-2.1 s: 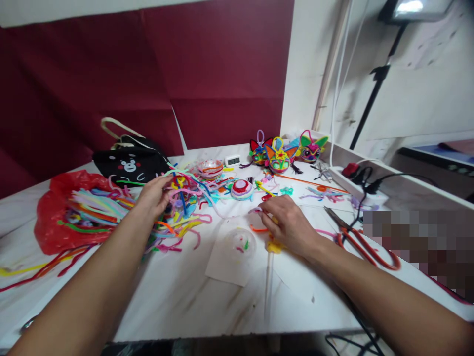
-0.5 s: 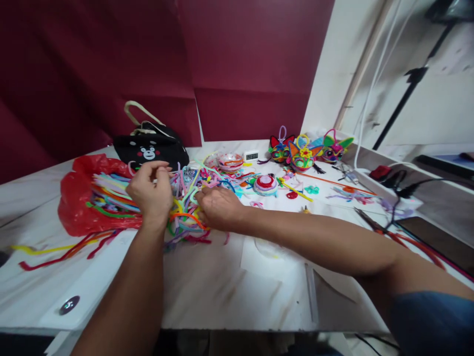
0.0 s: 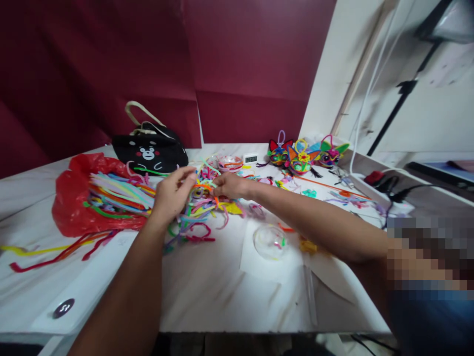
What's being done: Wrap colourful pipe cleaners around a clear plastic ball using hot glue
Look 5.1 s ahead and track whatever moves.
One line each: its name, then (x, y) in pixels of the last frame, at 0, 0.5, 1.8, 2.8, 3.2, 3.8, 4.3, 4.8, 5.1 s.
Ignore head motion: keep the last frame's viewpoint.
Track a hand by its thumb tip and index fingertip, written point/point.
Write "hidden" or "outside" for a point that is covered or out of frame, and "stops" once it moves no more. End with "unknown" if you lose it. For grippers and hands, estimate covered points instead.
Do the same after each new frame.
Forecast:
purple pipe cleaner: hidden hidden hidden hidden (202, 212) (275, 202) (338, 236) (313, 258) (281, 248)
left hand: (194, 176)/(196, 171) (209, 190)/(210, 193) (202, 191)/(206, 185) (199, 190)/(203, 189) (199, 189)/(202, 189) (218, 184)/(222, 186) (263, 220)/(261, 198) (266, 268)/(273, 224) (268, 266)/(274, 221)
right hand: (211, 193)/(219, 195) (223, 195)/(229, 190) (214, 188)/(208, 189) (207, 202)/(199, 202) (220, 206)/(216, 212) (257, 197)/(259, 198) (298, 200)/(289, 193) (310, 228)/(292, 213) (296, 218)/(289, 222)

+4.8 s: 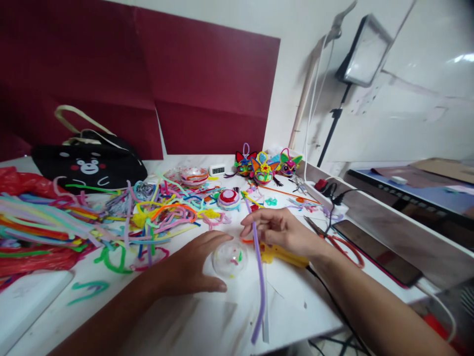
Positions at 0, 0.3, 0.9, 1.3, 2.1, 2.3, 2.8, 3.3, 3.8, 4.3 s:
clear plastic ball: (230, 259) (227, 260) (226, 256) (222, 238) (212, 228) (213, 230) (214, 230) (217, 226) (215, 224) (219, 225)
purple pipe cleaner: (261, 275) (231, 269) (213, 219) (221, 212) (227, 224) (228, 227) (225, 238) (226, 235) (226, 234) (220, 231)
left hand: (223, 292)/(233, 240) (227, 288)/(235, 236) (228, 278)/(233, 235) (230, 252)/(224, 223) (216, 231)/(214, 218) (222, 239)/(220, 219) (226, 244)/(219, 215) (223, 237)/(213, 208) (223, 234)/(212, 211) (224, 232)/(223, 216)
right hand: (260, 243)/(243, 229) (247, 234)/(242, 239) (244, 235)/(245, 244) (247, 227)/(239, 229) (247, 226)/(240, 228) (244, 229)/(238, 232) (237, 241)/(230, 238) (240, 237)/(231, 237) (239, 239)/(229, 235) (232, 247)/(227, 232)

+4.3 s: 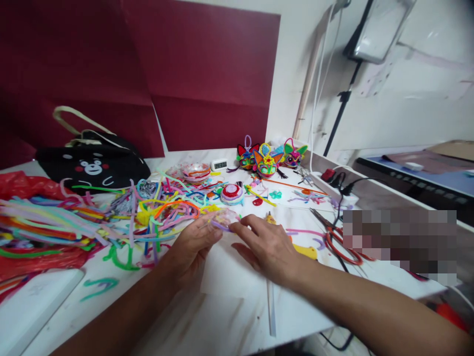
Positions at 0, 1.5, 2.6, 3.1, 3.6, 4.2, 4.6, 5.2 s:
purple pipe cleaner: (223, 227) (224, 239) (229, 232) stops
left hand: (227, 228)/(226, 211) (218, 223)/(216, 218) (221, 224)/(219, 216) (220, 224)/(218, 214) (220, 220)/(219, 217) stops
right hand: (236, 243)/(230, 228) (236, 242)/(230, 233) (238, 239)/(240, 241) (240, 236)/(244, 242) (238, 237)/(244, 244) (237, 239)/(243, 245) (241, 237)/(238, 240) (241, 236)/(240, 241)

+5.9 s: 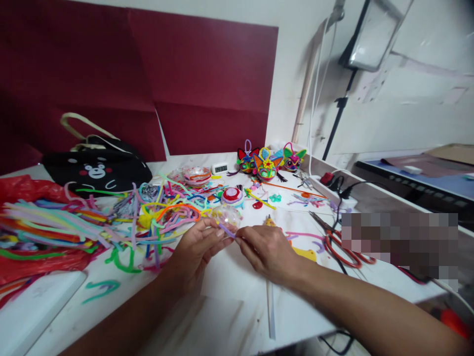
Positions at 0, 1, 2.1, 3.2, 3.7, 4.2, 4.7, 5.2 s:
clear plastic ball: (226, 219) (226, 220) (228, 223) (206, 207) (194, 201) (190, 201) (176, 190) (229, 218)
purple pipe cleaner: (230, 232) (229, 234) (232, 237) (231, 215) (221, 209) (216, 209) (196, 196) (263, 245)
yellow hot glue gun: (304, 254) (304, 254) (304, 254) (304, 254) (272, 242) (270, 242) (268, 204) (275, 203)
white paper sheet: (227, 272) (227, 272) (227, 272) (227, 272) (227, 272) (223, 280) (227, 240) (229, 255)
short orange pipe cleaner piece: hidden hidden hidden (253, 238) (253, 238) (247, 241) (249, 204) (253, 205)
left hand: (228, 230)/(225, 225) (230, 234)/(225, 226) (229, 231)/(227, 227) (195, 213)/(192, 210) (187, 208)/(186, 207) (185, 208)/(182, 208) (168, 200)/(164, 198) (216, 220)/(217, 219)
right hand: (240, 240)/(239, 245) (240, 241)/(239, 246) (238, 242)/(236, 242) (267, 219)/(264, 220) (288, 252)/(279, 238) (287, 253)/(276, 241) (276, 217)/(268, 205) (275, 217)/(272, 207)

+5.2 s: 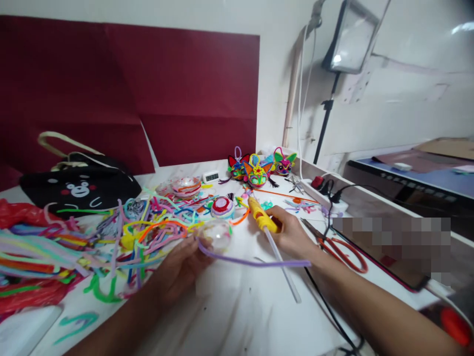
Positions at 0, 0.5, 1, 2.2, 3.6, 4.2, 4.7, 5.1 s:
clear plastic ball: (215, 236) (215, 241) (216, 245) (225, 255) stops
purple pipe cleaner: (250, 263) (228, 268) (209, 272) (226, 299) (237, 312) (237, 312) (242, 313) (239, 311)
yellow hot glue gun: (261, 218) (276, 198) (265, 202) (253, 223) (259, 217) (254, 219) (252, 225) (250, 236)
tangled bunch of colourful pipe cleaners: (147, 235) (147, 235) (147, 235) (147, 235) (155, 226) (149, 226) stops
short orange pipe cleaner piece: (241, 218) (256, 202) (250, 210) (241, 229) hidden hidden hidden hidden
right hand: (263, 231)/(260, 220) (271, 217)/(272, 217) (265, 222)/(265, 221) (254, 245)/(251, 239) (259, 238)/(252, 232) (257, 240)/(253, 230) (254, 240)/(248, 229) (255, 250)/(246, 236)

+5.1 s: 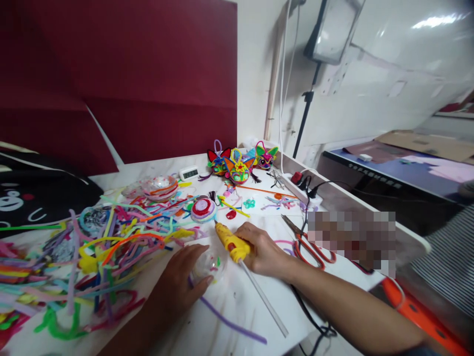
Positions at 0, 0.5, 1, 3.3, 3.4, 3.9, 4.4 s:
yellow hot glue gun: (233, 244) (236, 252) (237, 254) stops
tangled bunch of colourful pipe cleaners: (113, 252) (113, 252) (113, 252) (123, 252) (124, 252) (127, 249) hidden
left hand: (207, 273)/(207, 248) (208, 276)/(206, 251) (207, 278)/(205, 252) (133, 222)/(136, 209) (132, 221)/(135, 208) (134, 213)/(132, 210) unknown
right hand: (239, 257)/(229, 244) (244, 262)/(238, 252) (248, 264)/(239, 254) (238, 254)/(237, 249) stops

